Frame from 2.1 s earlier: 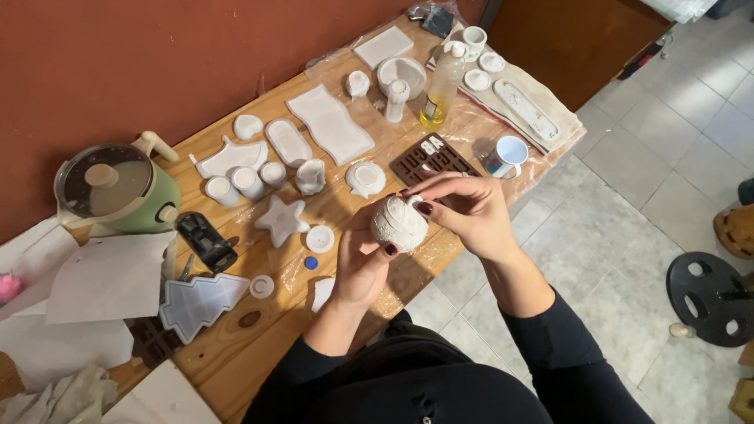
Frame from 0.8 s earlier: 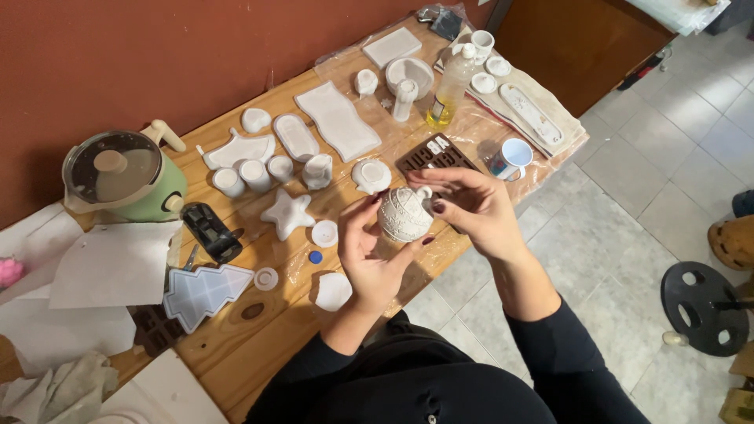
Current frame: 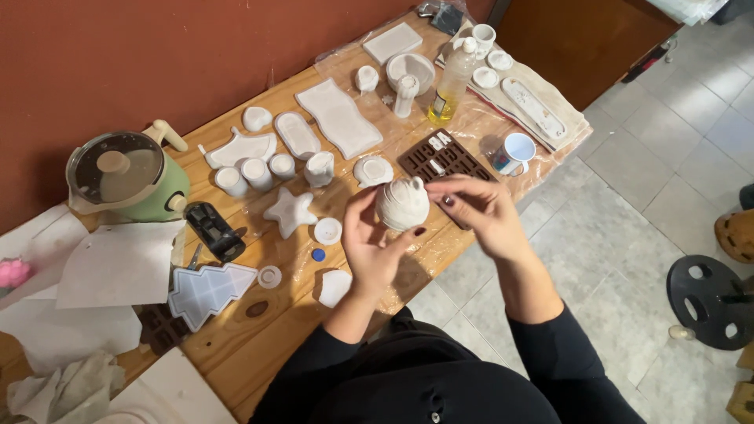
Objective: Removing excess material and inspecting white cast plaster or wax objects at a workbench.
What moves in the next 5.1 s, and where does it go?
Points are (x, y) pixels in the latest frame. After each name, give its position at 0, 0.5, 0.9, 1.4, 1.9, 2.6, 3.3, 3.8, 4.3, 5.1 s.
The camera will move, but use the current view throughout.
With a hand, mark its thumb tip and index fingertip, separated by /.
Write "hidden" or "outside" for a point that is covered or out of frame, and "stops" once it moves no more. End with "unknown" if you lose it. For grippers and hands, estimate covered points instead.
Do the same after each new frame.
white textured ball ornament cast: (403, 204) (412, 207) (398, 212) (393, 210) (401, 212) (407, 210) (419, 243) (412, 205) (412, 198) (412, 198)
left hand: (420, 228)/(376, 192) (384, 209)/(406, 193) (367, 198)/(415, 197) (361, 191)/(425, 209) (367, 197)/(420, 212) (381, 210)/(406, 196) (418, 264)/(412, 228) (371, 267)/(362, 252) (322, 292)/(325, 284) (306, 281)/(293, 269)
right hand: (443, 206)/(432, 187) (433, 197)/(419, 175) (433, 197)/(414, 183) (434, 204)/(420, 190) (437, 205)/(424, 194) (434, 216)/(414, 186) (421, 261)/(415, 218) (416, 217)/(412, 192) (442, 211)/(442, 202) (330, 238)/(323, 227)

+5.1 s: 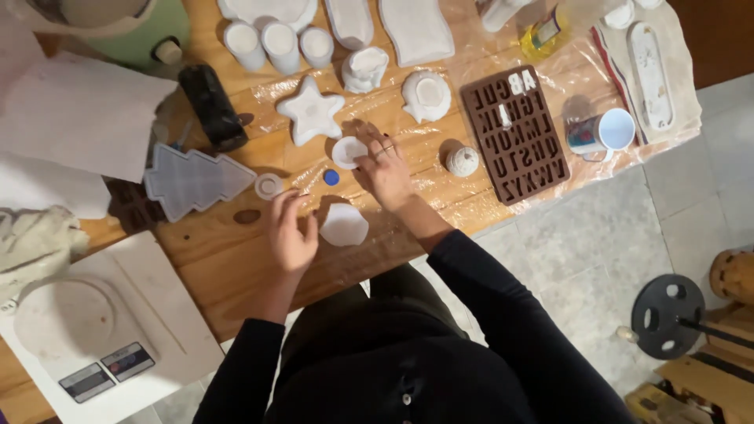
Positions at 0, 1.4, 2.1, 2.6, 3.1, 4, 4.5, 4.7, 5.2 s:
small round silicone mold: (349, 152) (418, 202) (452, 233) (417, 190) (417, 184) (413, 184) (412, 196) stops
left hand: (311, 212)/(303, 194) (404, 202)/(420, 188) (435, 239)/(438, 221) (409, 194)/(417, 182) (407, 189)/(406, 176) (417, 186)/(413, 185) (412, 190)/(420, 198) (408, 183)/(416, 202) (409, 183)/(401, 199)
right hand: (357, 171)/(356, 158) (423, 212)/(426, 210) (460, 244)/(469, 254) (430, 199)/(429, 194) (424, 194)/(427, 187) (430, 200)/(436, 189) (422, 194)/(417, 192) (424, 195)/(418, 194) (419, 197)/(413, 190)

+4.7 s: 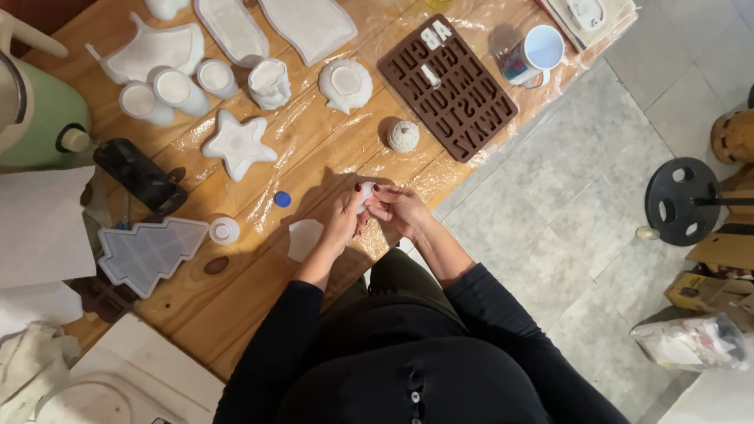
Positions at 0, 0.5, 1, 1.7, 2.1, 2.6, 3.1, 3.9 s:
left hand: (356, 185)/(372, 200) (360, 182)/(360, 198) (355, 184)/(349, 195) (370, 208)/(354, 181) (367, 205)/(353, 183) (367, 201)/(354, 183) (343, 177)/(355, 182) (339, 164)/(354, 174)

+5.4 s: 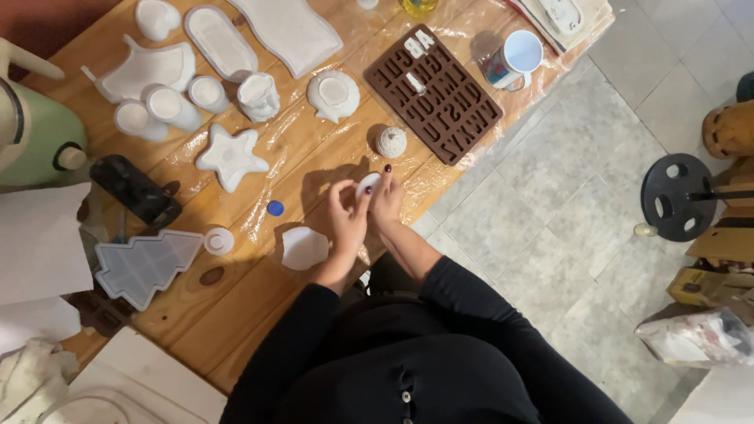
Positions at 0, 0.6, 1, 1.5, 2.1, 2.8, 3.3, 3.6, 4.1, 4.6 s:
small round silicone mold: (369, 186) (360, 193) (368, 199) (357, 202) (351, 192) (362, 197) (370, 185) (354, 190) (361, 193) (359, 187)
left hand: (367, 191)/(355, 183) (349, 184)/(356, 185) (358, 187)/(347, 167) (341, 184)/(351, 194) (348, 189)/(343, 175) (335, 181)/(348, 186) (365, 195)/(351, 184) (349, 187)/(349, 182) (339, 183)/(350, 186) (364, 193)/(350, 179)
right hand: (388, 167)/(373, 181) (375, 173)/(359, 188) (382, 171)/(368, 183) (359, 181)/(355, 194) (360, 183)/(361, 177) (355, 189)/(357, 198) (390, 168)/(377, 179) (362, 185)/(361, 184) (352, 189)/(357, 198) (374, 180)/(370, 180)

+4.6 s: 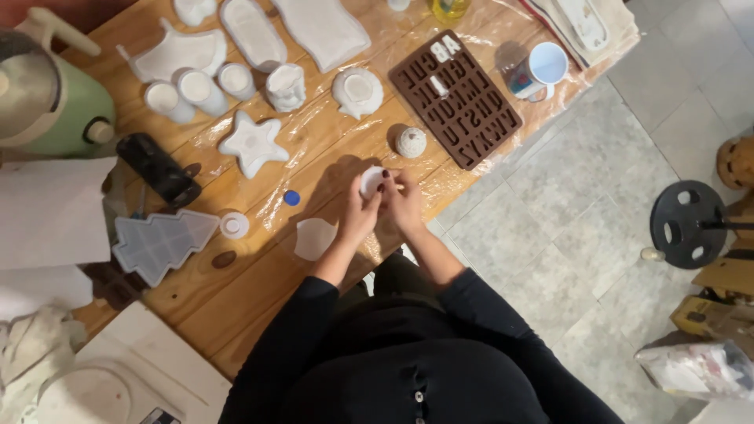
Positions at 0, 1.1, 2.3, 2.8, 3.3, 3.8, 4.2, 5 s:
small round silicone mold: (372, 183) (225, 289) (253, 269) stops
larger translucent silicone mold: (313, 238) (328, 208) (407, 183) (412, 184) (401, 158) (396, 152) (403, 154) (443, 159)
left hand: (377, 188)/(364, 174) (235, 299)/(206, 287) (385, 179)/(389, 178) (399, 181)/(395, 187) (396, 174)/(402, 172) (386, 176)/(392, 170) (395, 173)/(389, 160) (442, 179)/(436, 141)
right hand: (388, 176)/(384, 176) (337, 195)/(307, 198) (418, 169)/(411, 172) (420, 168)/(414, 175) (414, 169)/(414, 155) (401, 167)/(404, 154) (430, 140)/(417, 137) (469, 188)/(483, 125)

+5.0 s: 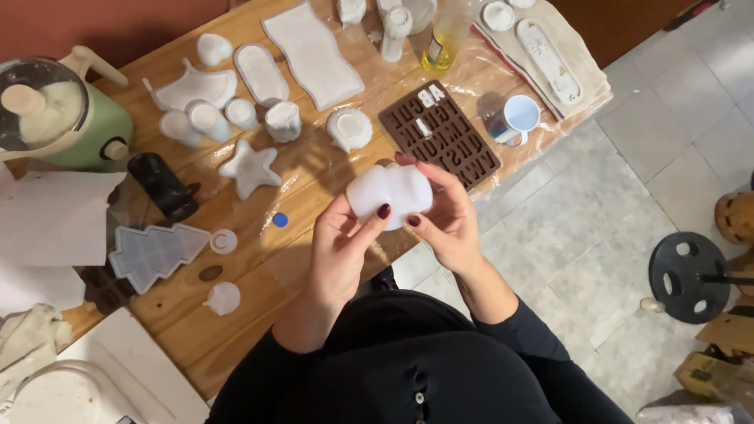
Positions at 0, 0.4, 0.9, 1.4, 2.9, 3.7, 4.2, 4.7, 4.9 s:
larger translucent silicone mold: (389, 194) (385, 205) (381, 206) (393, 197) (377, 203) (371, 208) (353, 193) (396, 174) (388, 181)
left hand: (386, 211)/(385, 179) (382, 211)/(385, 189) (378, 214)/(387, 199) (384, 216)/(388, 205) (385, 232)/(386, 228) (332, 184)/(347, 192) (322, 179)/(361, 176) (317, 176)/(340, 178) (385, 175)/(378, 158)
right hand: (408, 220)/(420, 166) (392, 228)/(416, 185) (399, 213)/(402, 185) (409, 198)/(416, 176) (382, 227)/(399, 206) (370, 212)/(376, 195) (362, 220)/(353, 197) (413, 177)/(398, 163) (406, 190)/(393, 176)

